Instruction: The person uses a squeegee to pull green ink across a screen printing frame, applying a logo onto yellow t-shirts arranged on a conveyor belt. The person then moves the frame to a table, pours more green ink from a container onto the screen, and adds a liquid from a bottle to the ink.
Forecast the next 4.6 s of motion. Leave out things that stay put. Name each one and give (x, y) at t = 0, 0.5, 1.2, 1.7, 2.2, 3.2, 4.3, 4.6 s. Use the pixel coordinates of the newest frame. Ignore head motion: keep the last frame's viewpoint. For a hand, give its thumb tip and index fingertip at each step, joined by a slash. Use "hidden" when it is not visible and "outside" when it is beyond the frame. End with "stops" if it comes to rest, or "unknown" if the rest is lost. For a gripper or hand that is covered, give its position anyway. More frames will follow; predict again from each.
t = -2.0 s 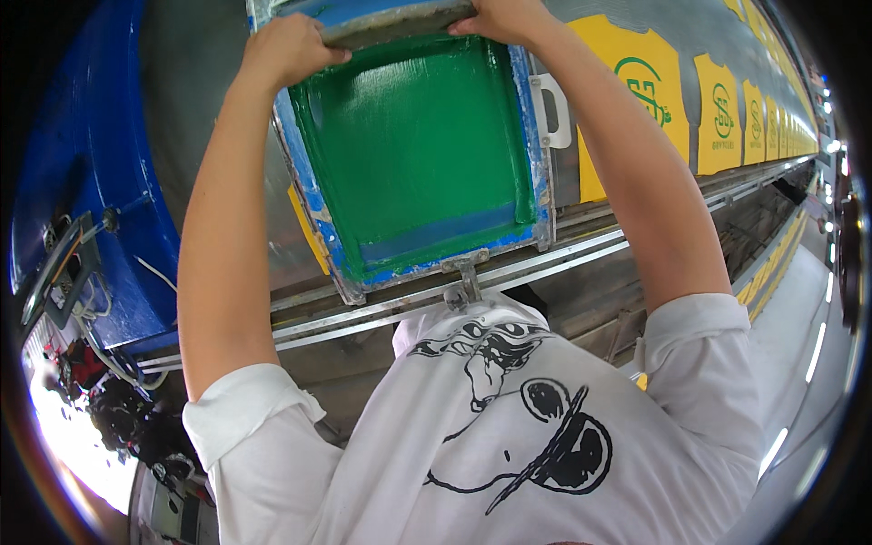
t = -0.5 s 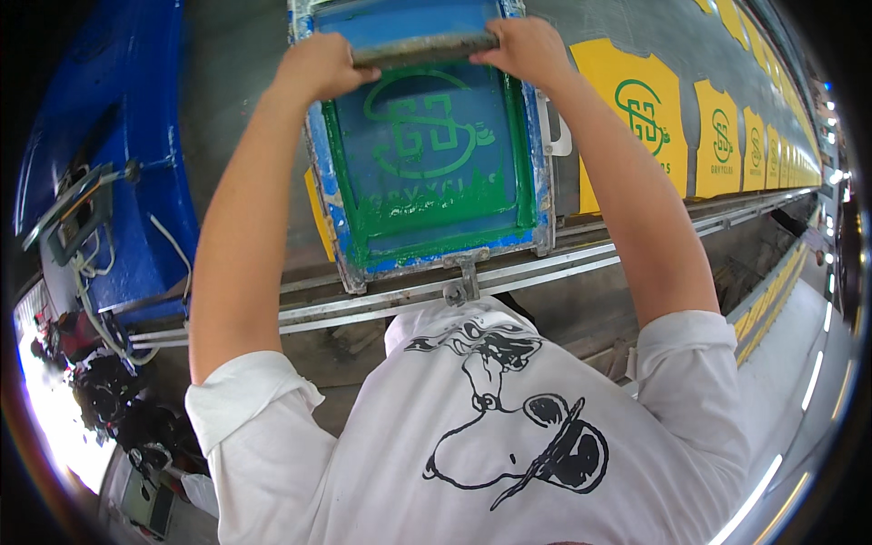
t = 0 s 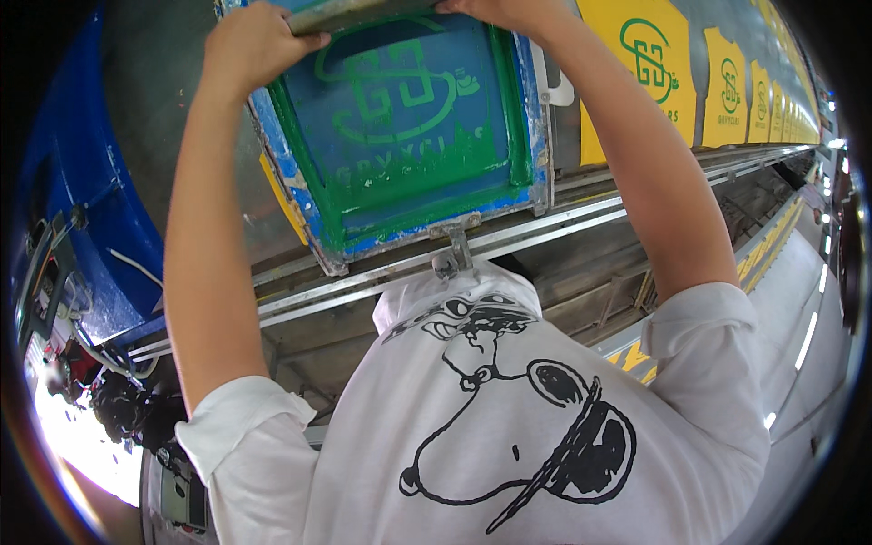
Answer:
squeegee with green-inked blade: (365, 10) (422, 190) (426, 156) (401, 91) outside (437, 229) (703, 93) (764, 125)
blue screen printing frame: (401, 98) (401, 98) (401, 98) (389, 62) (392, 59) (389, 51) (769, 164) (791, 190)
left hand: (324, 37)/(283, 37) (384, 214)/(347, 200) (424, 182)/(361, 159) (394, 118)/(338, 87) (347, 4)/outside (412, 256)/(412, 231) (742, 103)/(700, 66) (784, 134)/(760, 105)
right hand: (450, 8)/outside (475, 182)/(495, 160) (463, 127)/(478, 108) (533, 18)/(538, 23) (545, 20)/(547, 22) (540, 13)/(545, 8) (756, 244)/(732, 219) (765, 240)/(752, 226)

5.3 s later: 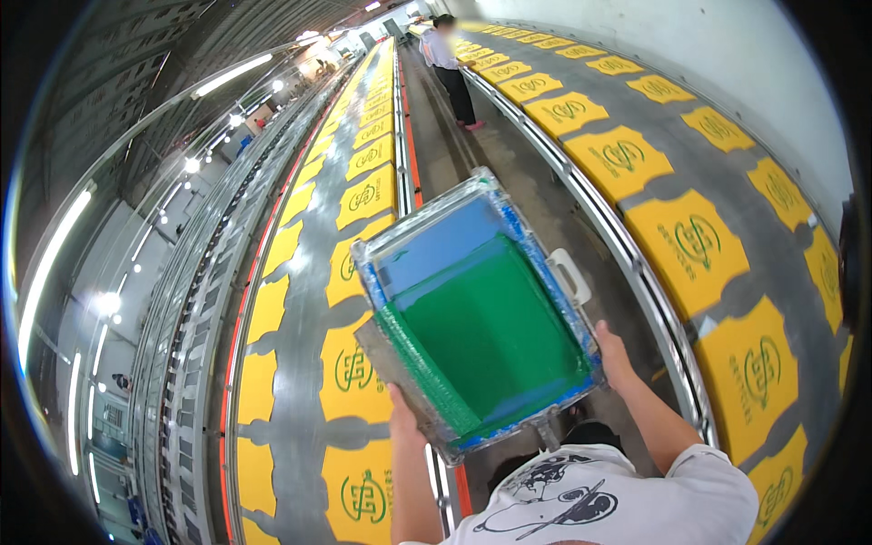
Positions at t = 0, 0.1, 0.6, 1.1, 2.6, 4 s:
squeegee with green-inked blade: (413, 381) (395, 349) (383, 213) (377, 151) (357, 99) (396, 53)
blue screen printing frame: (477, 316) (451, 285) (417, 168) (406, 120) (364, 86) (406, 44)
left hand: (385, 382)/(410, 381) (371, 352)/(398, 355) (363, 212)/(384, 221) (364, 147)/(375, 162) (353, 95)/(355, 104) (391, 52)/(395, 56)
right hand: (598, 323)/(580, 343) (570, 278)/(556, 300) (489, 146)/(484, 166) (453, 104)/(451, 118) (385, 75)/(386, 81) (424, 38)/(423, 43)

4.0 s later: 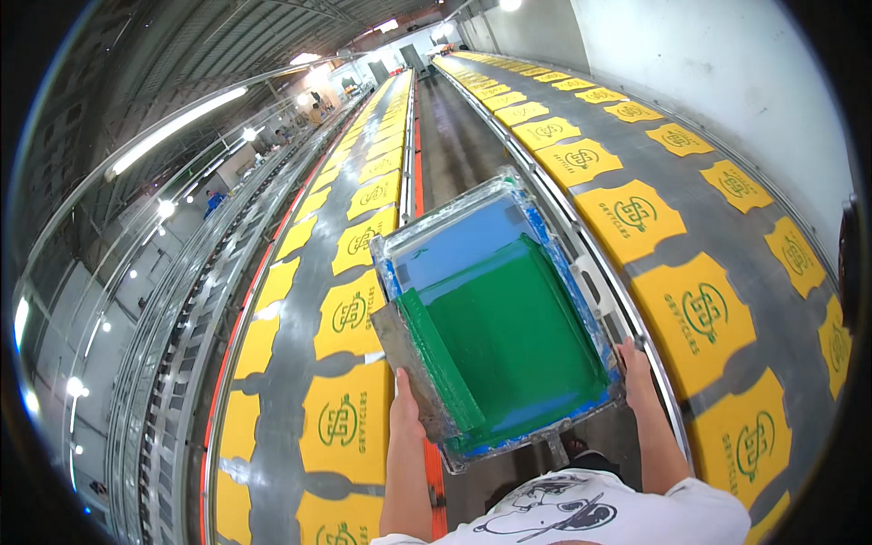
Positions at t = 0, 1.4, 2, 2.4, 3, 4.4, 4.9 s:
squeegee with green-inked blade: (426, 368) (413, 146) (423, 112) (419, 104) (425, 89) (416, 80) (417, 77)
blue screen printing frame: (495, 322) (430, 127) (439, 100) (431, 93) (436, 82) (423, 77) (424, 74)
left hand: (397, 369)/(416, 376) (403, 142)/(410, 155) (416, 108)/(420, 120) (412, 102)/(416, 108) (420, 86)/(424, 92) (411, 79)/(416, 83) (415, 76)/(417, 80)
right hand: (625, 337)/(600, 352) (472, 114)/(470, 124) (470, 94)/(468, 101) (458, 85)/(457, 92) (457, 78)/(455, 83) (438, 70)/(439, 73) (440, 69)/(440, 73)

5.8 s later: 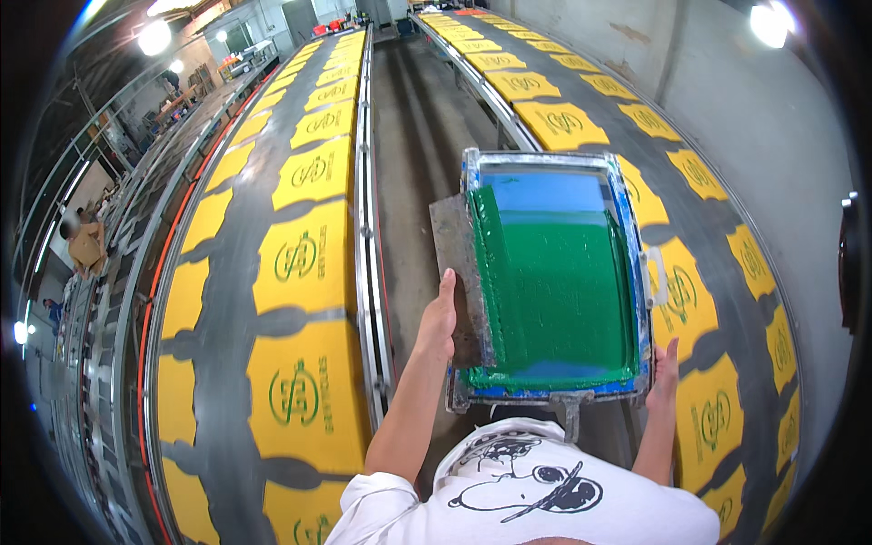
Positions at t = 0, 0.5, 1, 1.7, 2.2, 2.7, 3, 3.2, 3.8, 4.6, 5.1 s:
squeegee with green-inked blade: (466, 281) (405, 130) (424, 68) (401, 42) (406, 30) (391, 26) (395, 18) (393, 18) (367, 21) (353, 25) (350, 29)
blue screen printing frame: (552, 275) (459, 126) (459, 72) (423, 38) (426, 27) (407, 22) (410, 17) (407, 17) (380, 18) (354, 36) (353, 37)
left hand: (447, 270)/(458, 290) (389, 129)/(404, 150) (415, 65)/(423, 83) (394, 42)/(402, 50) (401, 28)/(407, 38) (386, 26)/(391, 32) (392, 19)/(396, 24) (389, 18)/(394, 23) (362, 24)/(366, 27) (349, 32)/(350, 36) (349, 38)/(351, 39)
right hand: (675, 338)/(640, 340) (555, 147)/(538, 159) (516, 83)/(503, 93) (462, 38)/(459, 47) (453, 26)/(448, 33) (432, 19)/(430, 24) (431, 15)/(427, 20) (428, 15)/(425, 20) (398, 12)/(396, 15) (364, 24)/(365, 27) (361, 28)/(362, 31)

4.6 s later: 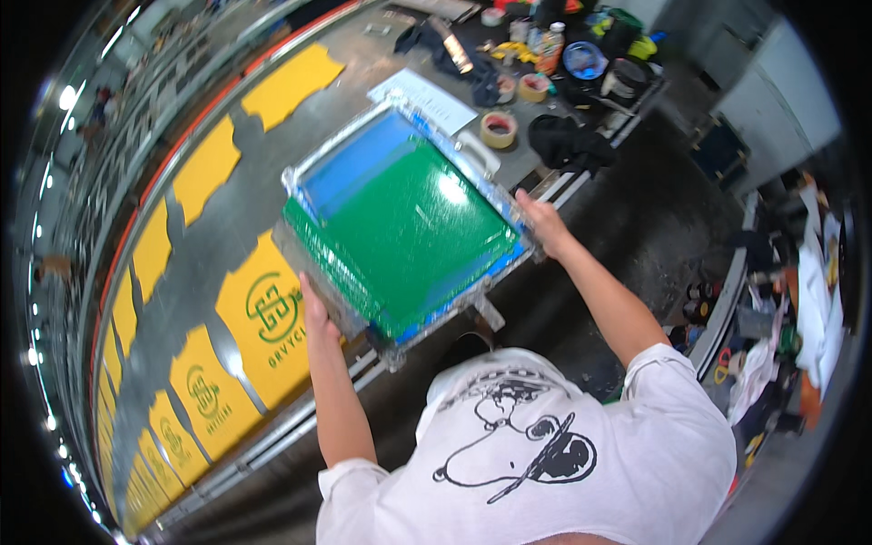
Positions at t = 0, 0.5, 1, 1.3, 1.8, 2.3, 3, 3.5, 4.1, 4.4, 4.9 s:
squeegee with green-inked blade: (327, 272) (331, 245) (345, 247) stops
black container of green ink: (620, 30) (620, 30) (620, 30) (620, 30) (620, 30) (611, 34) (603, 46) (550, 130) (511, 149) (484, 122) (451, 155)
left hand: (300, 272)/(328, 264) (315, 271)/(343, 261) (323, 264)/(339, 268) (319, 274)/(334, 276) (330, 348)/(332, 349) (429, 287)/(431, 294) (562, 89)/(557, 86) (533, 159)/(537, 143) (521, 181)/(539, 173) (513, 307)/(530, 294) (561, 384)/(567, 376)
right hand: (520, 193)/(511, 216) (514, 169)/(504, 187) (568, 177)/(559, 189) (642, 135)/(635, 138) (626, 67)/(642, 61) (605, 43)/(620, 33) (603, 50)/(617, 15) (590, 162)/(567, 93) (568, 152)/(502, 114) (515, 94)/(457, 90) (473, 114)/(421, 141)

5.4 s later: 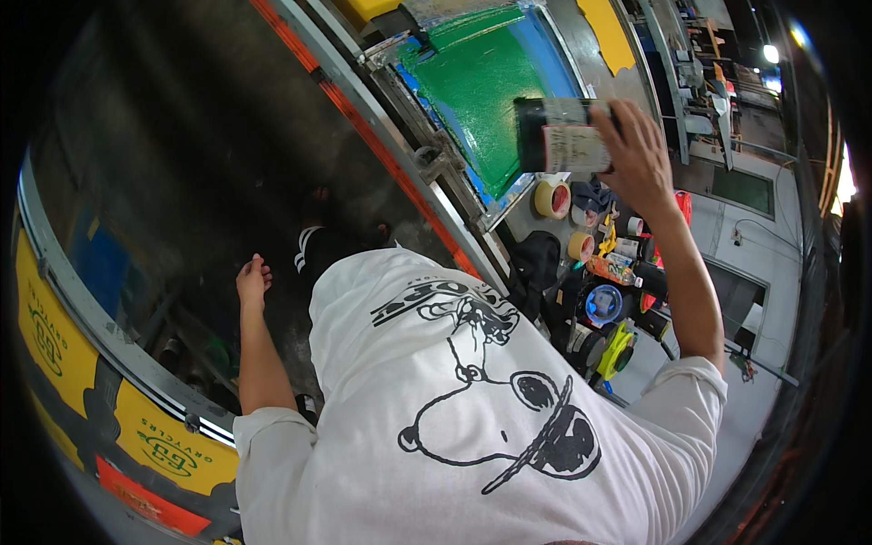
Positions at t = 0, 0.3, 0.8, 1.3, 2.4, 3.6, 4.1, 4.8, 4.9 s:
black container of green ink: (564, 135) (551, 141) (558, 129) (536, 101) (508, 63) (554, 85) (521, 92) (630, 126) (635, 128)
left hand: (256, 254)/(262, 260) (250, 264)/(256, 271) (260, 272)/(266, 278) (259, 267)/(265, 274) (255, 273)/(262, 280) (258, 264)/(264, 271) (257, 268)/(264, 276) (254, 258)/(259, 265) (252, 261)/(257, 268)
right hand: (610, 171)/(599, 110) (599, 168)/(582, 113) (604, 158)/(588, 103) (588, 126)/(563, 69) (559, 83)/(528, 26) (582, 135)/(593, 61) (552, 136)/(555, 69) (647, 180)/(680, 110) (650, 177)/(676, 108)

